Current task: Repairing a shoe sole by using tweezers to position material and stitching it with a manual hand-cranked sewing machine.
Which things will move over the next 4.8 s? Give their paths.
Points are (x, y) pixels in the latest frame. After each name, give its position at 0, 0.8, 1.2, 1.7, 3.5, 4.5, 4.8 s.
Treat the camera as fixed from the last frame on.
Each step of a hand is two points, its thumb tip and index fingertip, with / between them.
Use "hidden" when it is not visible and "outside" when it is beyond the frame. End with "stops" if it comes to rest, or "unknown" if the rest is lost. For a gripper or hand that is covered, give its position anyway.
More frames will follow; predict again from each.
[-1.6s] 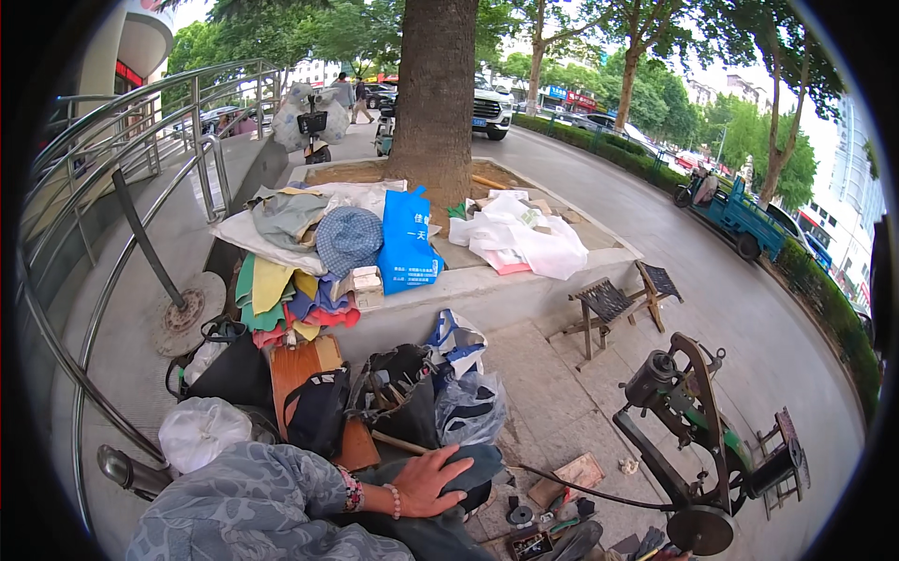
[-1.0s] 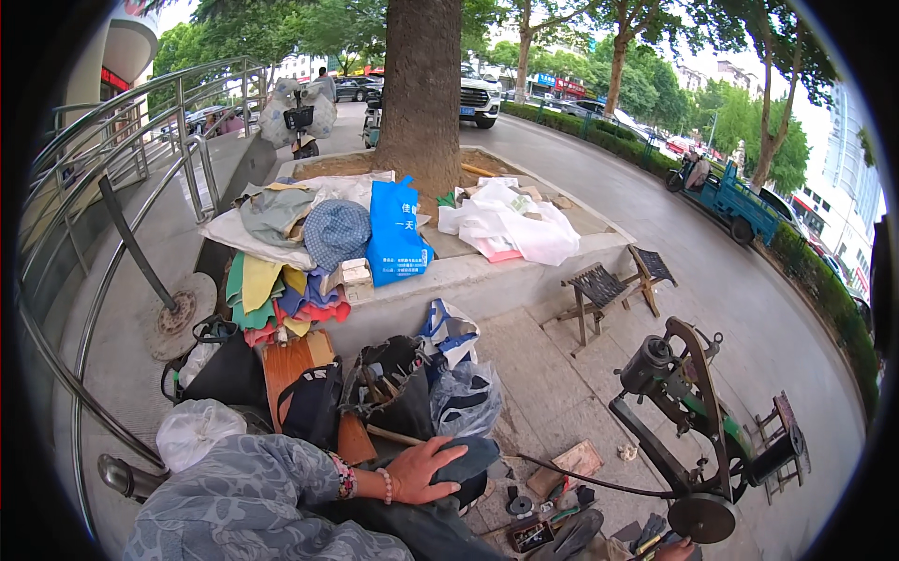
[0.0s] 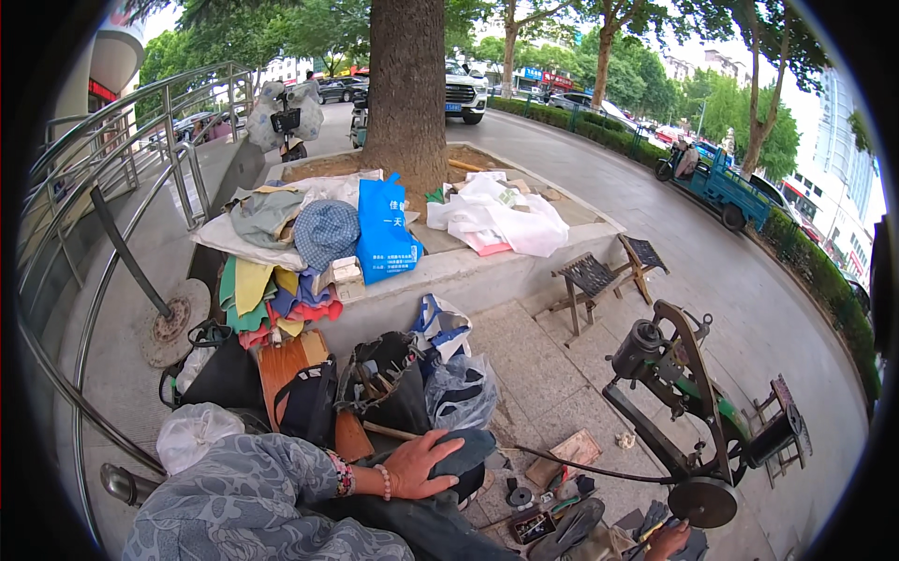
right hand: (677, 529)/(685, 523) (679, 535)/(687, 527) (690, 516)/(681, 517) stops

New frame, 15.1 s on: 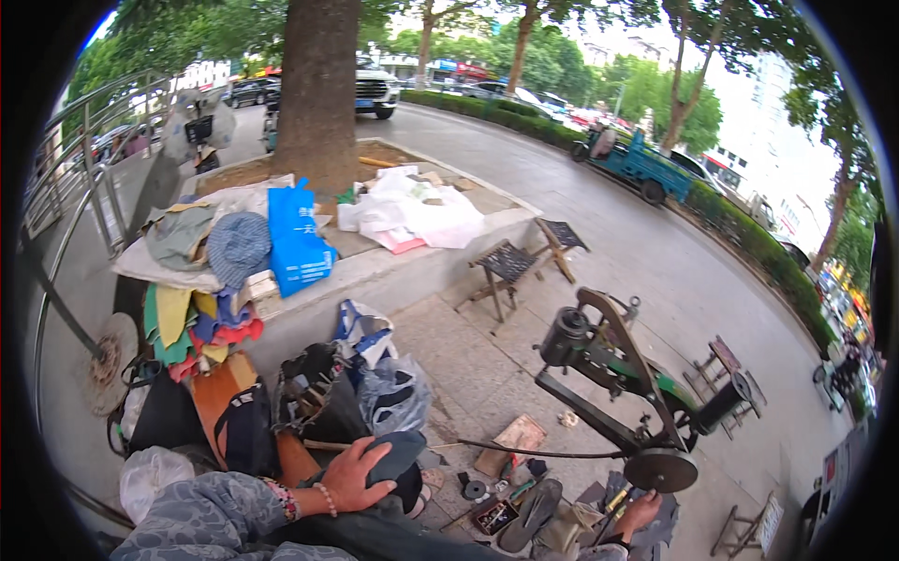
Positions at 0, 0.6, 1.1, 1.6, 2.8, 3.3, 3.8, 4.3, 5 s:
right hand: (655, 491)/(656, 493) (638, 487)/(640, 492) (634, 486)/(638, 491) (641, 487)/(642, 486) (661, 489)/(667, 491) (679, 488)/(679, 489) (687, 478)/(688, 477) (686, 482)/(691, 483) (686, 488)/(692, 487)

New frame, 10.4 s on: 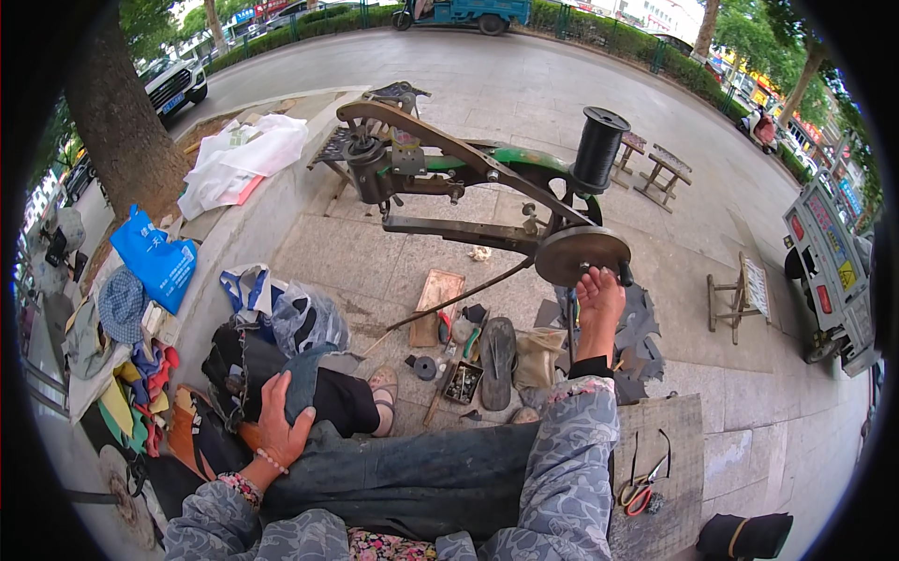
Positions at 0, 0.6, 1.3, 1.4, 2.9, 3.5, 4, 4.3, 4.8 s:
right hand: (603, 269)/(606, 269) (603, 268)/(604, 266) (614, 264)/(615, 260) (616, 263)/(617, 259) (626, 263)/(627, 259) (621, 263)/(623, 258) (611, 258)/(612, 254) stops

